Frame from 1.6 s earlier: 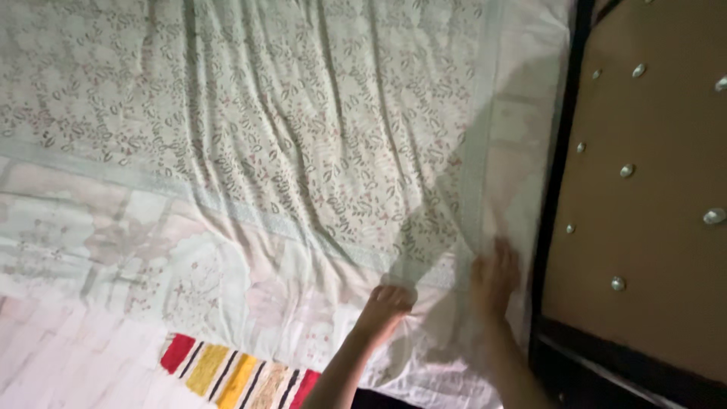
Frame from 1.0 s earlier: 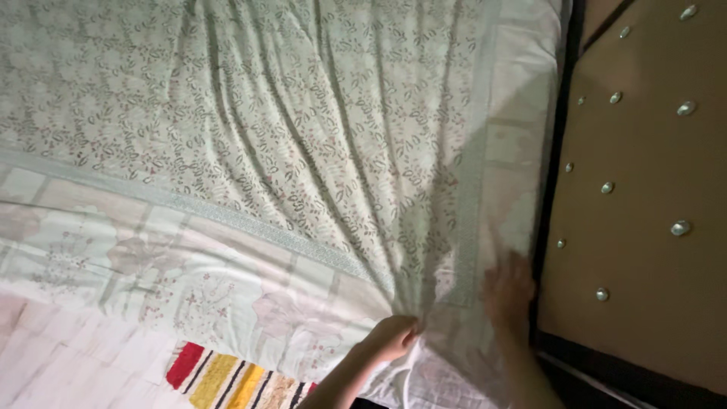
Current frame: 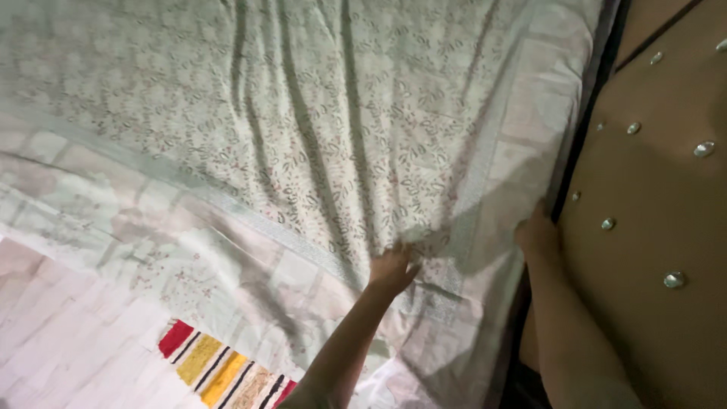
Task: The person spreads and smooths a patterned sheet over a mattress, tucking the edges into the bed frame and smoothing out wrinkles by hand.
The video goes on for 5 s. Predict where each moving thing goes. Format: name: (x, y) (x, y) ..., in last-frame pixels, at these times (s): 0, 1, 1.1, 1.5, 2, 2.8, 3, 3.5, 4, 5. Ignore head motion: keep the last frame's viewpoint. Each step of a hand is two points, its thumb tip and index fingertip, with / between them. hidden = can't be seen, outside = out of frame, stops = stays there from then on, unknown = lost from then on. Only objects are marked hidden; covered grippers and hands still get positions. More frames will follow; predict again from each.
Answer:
pale floral patterned bed sheet: (284, 131) (326, 124) (330, 126) (344, 120) (346, 123) (332, 137) (316, 139) (304, 140) (323, 150) (334, 147)
left hand: (419, 269)/(408, 250) (457, 172)/(452, 166) (456, 173)/(455, 170) (490, 185)/(496, 181) (474, 170)/(458, 142) (457, 335)/(460, 296) (432, 407)/(435, 361) (454, 401)/(469, 400) (472, 381)/(461, 365) (280, 322)/(275, 293)
right hand: (524, 221)/(545, 199) (556, 141)/(564, 129) (558, 138)/(568, 128) (573, 135)/(588, 127) (572, 142)/(588, 131) (510, 292)/(524, 286) (507, 322)/(517, 315) (492, 313)/(514, 293) (491, 361)/(509, 340) (333, 343)/(335, 298)

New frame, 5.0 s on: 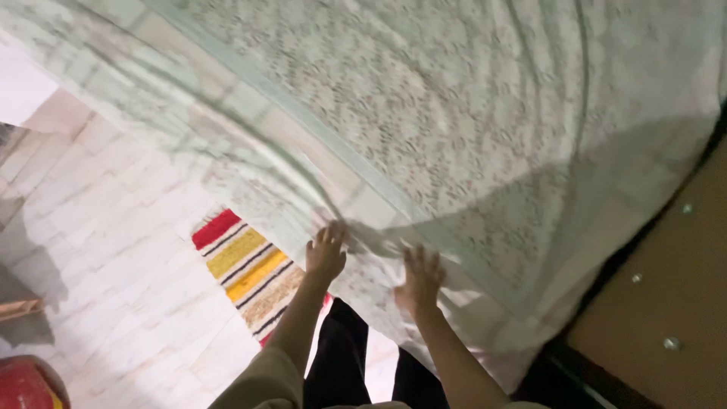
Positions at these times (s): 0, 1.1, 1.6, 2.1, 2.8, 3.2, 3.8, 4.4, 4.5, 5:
pale floral patterned bed sheet: (443, 97) outside stops
left hand: (342, 254)/(342, 227) (133, 155)/(123, 129) (139, 108)/(134, 86) (108, 60)/(108, 39) (165, 70)/(167, 49) (201, 134)/(204, 115) (264, 72)/(270, 44) (317, 95)/(321, 67) (327, 103)/(331, 75) (355, 158)/(358, 127)
right hand: (394, 287)/(405, 247) (301, 196)/(322, 180) (265, 157)/(282, 153) (221, 151)/(238, 146) (279, 174)/(291, 170) (328, 229)/(337, 224) (368, 186)/(381, 174) (455, 223)/(469, 212) (469, 223)/(478, 210) (543, 221)/(549, 201)

